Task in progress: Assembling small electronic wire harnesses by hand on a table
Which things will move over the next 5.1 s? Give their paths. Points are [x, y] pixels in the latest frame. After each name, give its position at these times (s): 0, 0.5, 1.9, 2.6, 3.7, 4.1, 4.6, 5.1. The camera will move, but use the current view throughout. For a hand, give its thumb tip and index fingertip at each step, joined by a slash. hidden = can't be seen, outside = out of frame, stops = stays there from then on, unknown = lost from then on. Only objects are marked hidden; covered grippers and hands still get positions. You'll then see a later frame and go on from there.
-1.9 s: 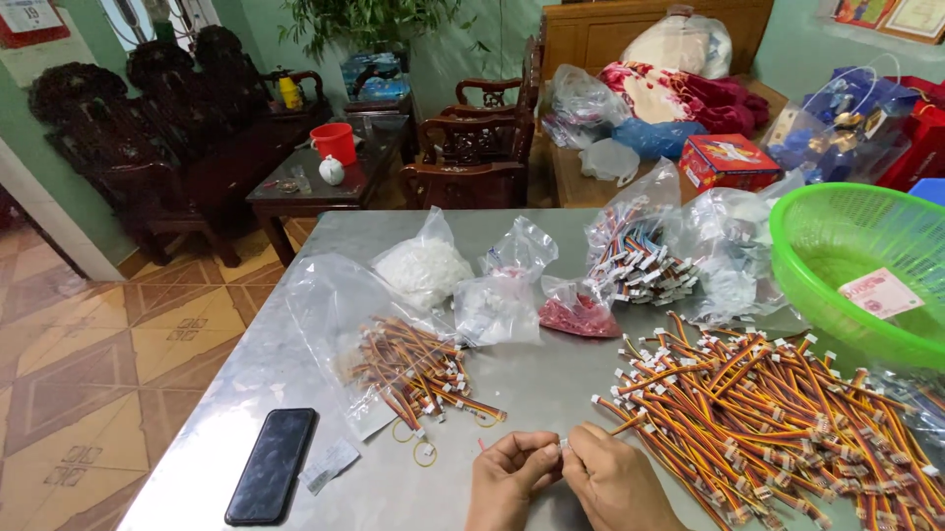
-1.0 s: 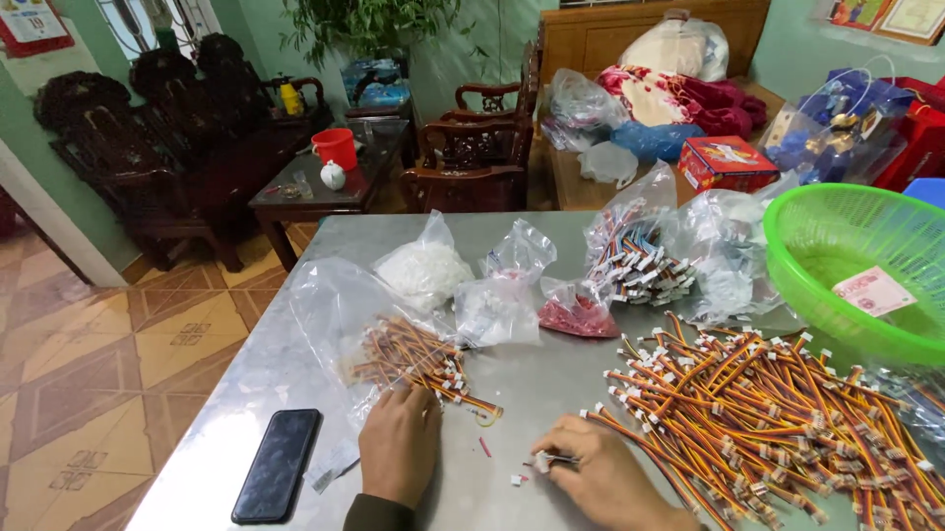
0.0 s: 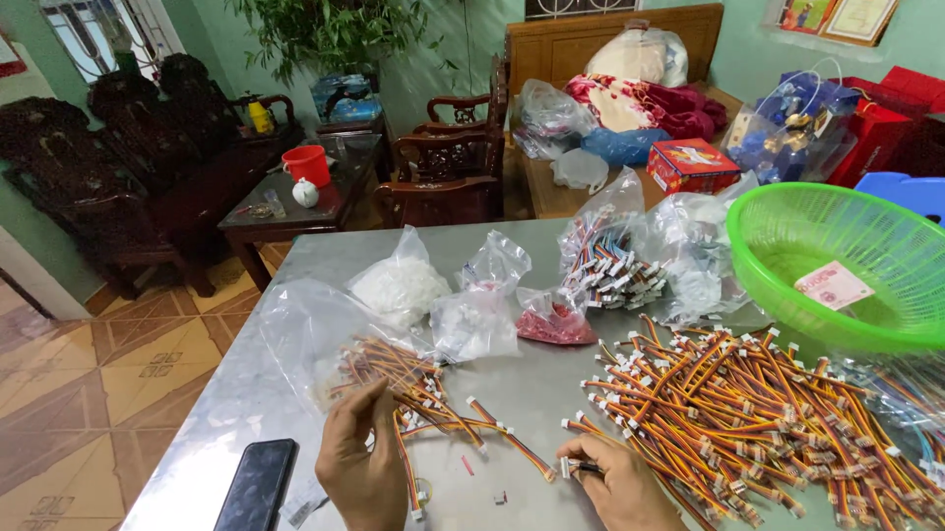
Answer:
small black tool with white tip: [577, 466] [581, 460] [576, 481] hidden hidden hidden [577, 290] [557, 366]
orange wire harness with white connectors: [511, 438] [511, 438] [558, 456] [604, 457] hidden hidden hidden hidden
left hand: [386, 398]/[382, 384] [404, 392]/[414, 385] [537, 467]/[538, 455] [547, 470]/[546, 464] [442, 415]/[462, 402] [542, 462]/[539, 439] [517, 449]/[504, 426] [482, 455]/[487, 396]
right hand: [586, 472]/[561, 459] [583, 468]/[560, 450] [564, 472]/[542, 457] [561, 471]/[578, 484] [570, 318]/[566, 320] [576, 320]/[570, 328] [578, 294]/[569, 292] [552, 376]/[544, 386]

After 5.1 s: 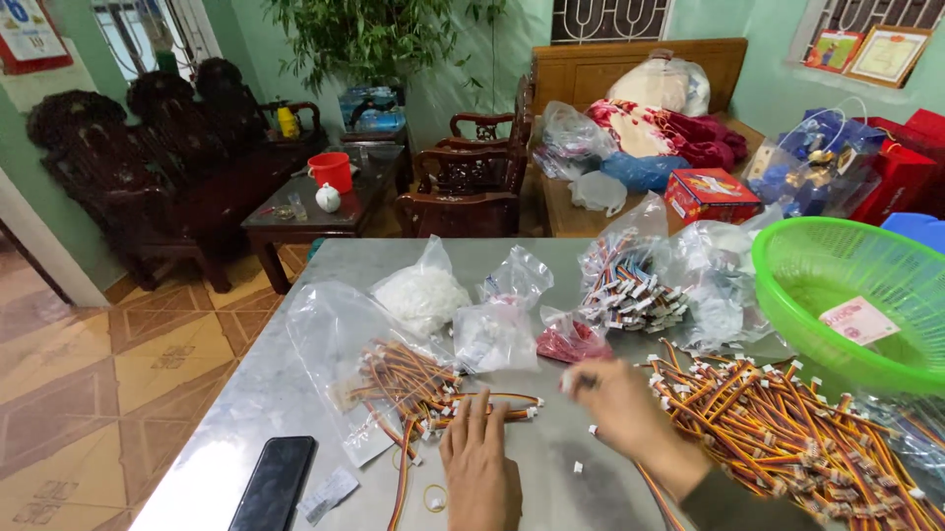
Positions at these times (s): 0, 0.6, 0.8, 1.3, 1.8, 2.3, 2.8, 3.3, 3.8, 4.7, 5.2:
small black tool with white tip: [577, 381] [582, 488] [581, 479] [601, 458] [599, 462] [605, 460] [607, 458] [614, 447] [607, 454] [563, 399] [585, 460]
large clear plastic bag: [344, 351] [344, 351] [344, 351] [346, 335] [350, 294] [345, 328] stops
orange wire harness with white connectors: hidden hidden hidden hidden hidden hidden hidden hidden [464, 382] [518, 395] [566, 433]
left hand: [498, 465]/[506, 406] [478, 445]/[489, 417] [486, 453]/[485, 438] [387, 370]/[334, 353] [343, 319]/[349, 309] [391, 439]/[406, 402] [481, 483]/[492, 476] [507, 453]/[507, 441] [458, 422]/[468, 411] [479, 443]/[476, 434] [510, 456]/[507, 443]
right hand: [572, 390]/[564, 399] [578, 491]/[560, 450] [592, 488]/[567, 472] [604, 464]/[584, 452] [603, 466]/[584, 455] [606, 464]/[591, 453] [610, 462]/[592, 456] [617, 451]/[602, 439] [613, 462]/[600, 458] [561, 404]/[550, 410] [589, 459]/[584, 456]

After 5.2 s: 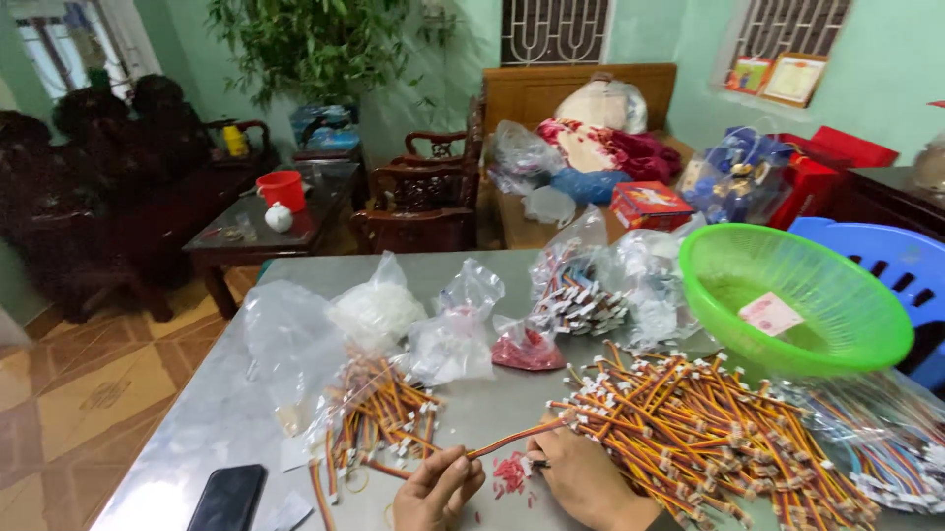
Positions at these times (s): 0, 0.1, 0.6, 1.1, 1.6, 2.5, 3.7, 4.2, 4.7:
small black tool with white tip: [536, 462] [544, 465] [548, 489] [548, 500] [541, 504] [522, 487] [555, 483] [556, 475] [561, 465]
orange wire harness with white connectors: [517, 437] [516, 435] [516, 454] [521, 474] [530, 481] [569, 474] hidden hidden hidden
orange wire harness with white connectors: hidden hidden hidden hidden hidden hidden [436, 440] [488, 422] [499, 416]
left hand: [463, 464]/[461, 452] [460, 462]/[458, 454] [461, 472]/[460, 463] [494, 482]/[491, 470] [505, 489]/[504, 478] [514, 493]/[513, 484] [437, 441]/[439, 429] [452, 452]/[470, 437] [463, 463]/[464, 456]
right hand: [540, 460]/[535, 458] [542, 453]/[547, 459] [562, 483]/[529, 466] [530, 481]/[519, 466] [530, 494]/[512, 484] [526, 494]/[539, 504] [540, 498]/[543, 496] [554, 483]/[550, 479] [547, 471]/[536, 469]

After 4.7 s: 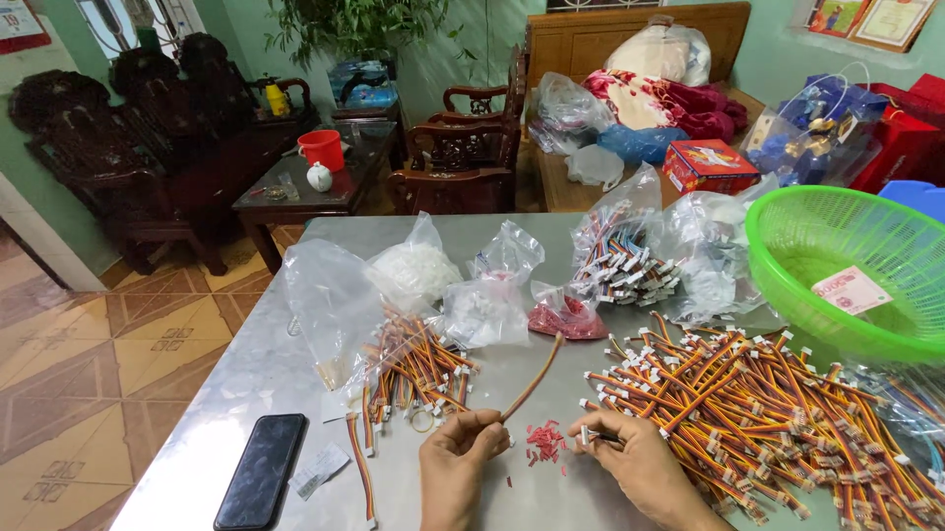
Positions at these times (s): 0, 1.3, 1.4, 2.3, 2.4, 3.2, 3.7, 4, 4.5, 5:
small black tool with white tip: [596, 435] [574, 467] [571, 466] [574, 434] [579, 404] [598, 447] [587, 465] [567, 477] [598, 453] [586, 475]
orange wire harness with white connectors: [534, 382] [556, 445] [555, 446] [557, 439] hidden hidden hidden hidden hidden hidden
orange wire harness with white connectors: [363, 469] [363, 469] [363, 469] [363, 469] [363, 469] [363, 472] [350, 463] [346, 439] [560, 416] [569, 445]
left hand: [496, 426]/[497, 419] [538, 450]/[542, 441] [534, 450]/[539, 441] [537, 443]/[538, 437] [522, 434]/[524, 424] [377, 514]/outside [325, 506]/[322, 515] [326, 483]/[335, 483] [505, 433]/[505, 426] [537, 451]/[538, 441]
right hand: [582, 440]/[570, 437] [553, 461]/[540, 445] [570, 458]/[536, 440] [570, 445]/[583, 441] [590, 424]/[585, 413] [599, 455]/[590, 447] [585, 475]/[559, 469] [568, 474]/[570, 474] [593, 441]/[577, 434] [572, 455]/[562, 442]

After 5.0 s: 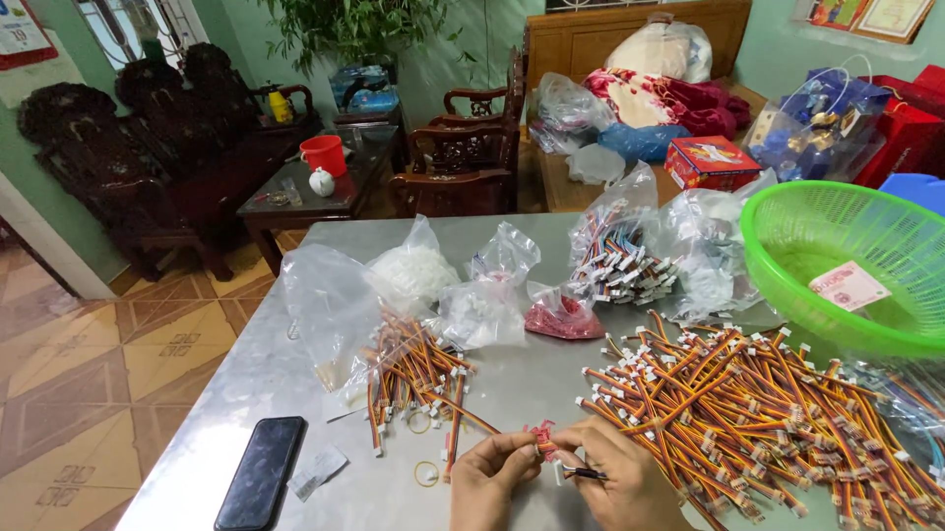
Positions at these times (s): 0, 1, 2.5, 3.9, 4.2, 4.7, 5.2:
small black tool with white tip: [577, 472] [557, 452] [587, 437] [744, 492] [730, 477] [605, 471] [575, 479]
orange wire harness with white connectors: [561, 442] [601, 434] hidden hidden hidden hidden hidden
orange wire harness with white connectors: hidden hidden [342, 386] [451, 396] [499, 437] [547, 444] [559, 454]
left hand: [532, 449]/[533, 439] [545, 457]/[541, 450] [302, 403]/[308, 397] [389, 386]/[384, 380] [440, 406]/[434, 398] [502, 438]/[503, 426] [531, 451]/[530, 442]
right hand: [563, 453]/[553, 439] [559, 454]/[578, 467] [590, 447]/[573, 439] [747, 497]/[717, 478] [734, 491]/[697, 458] [603, 451]/[575, 424] [566, 462]/[546, 450]

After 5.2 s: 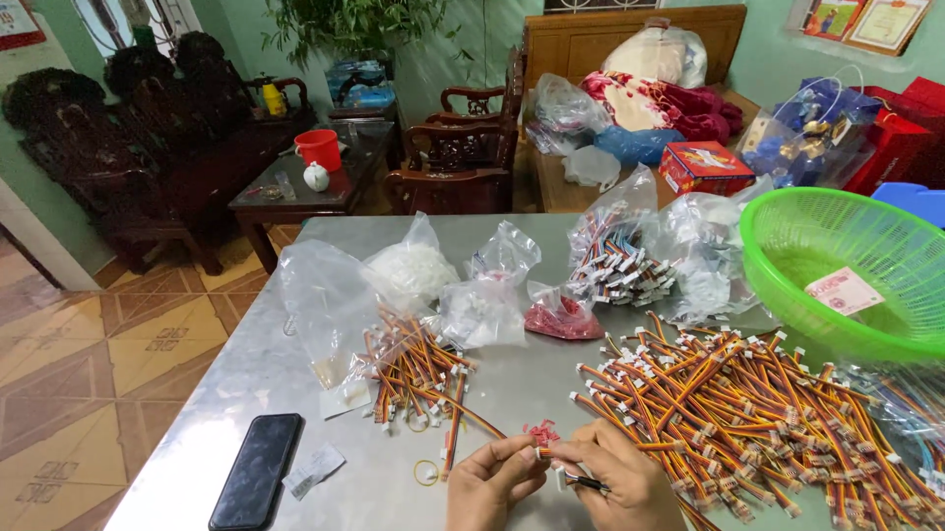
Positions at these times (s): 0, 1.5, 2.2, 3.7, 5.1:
small black tool with white tip: [579, 479] [638, 392] outside [650, 445] [585, 446]
left hand: [532, 451]/[531, 442] [561, 467]/[549, 429] outside/[645, 435] [663, 484]/[644, 459] [505, 450]/[509, 446]
right hand: [570, 462]/[550, 450] [633, 403]/[637, 404] outside [659, 454]/[623, 415] [585, 451]/[557, 428]

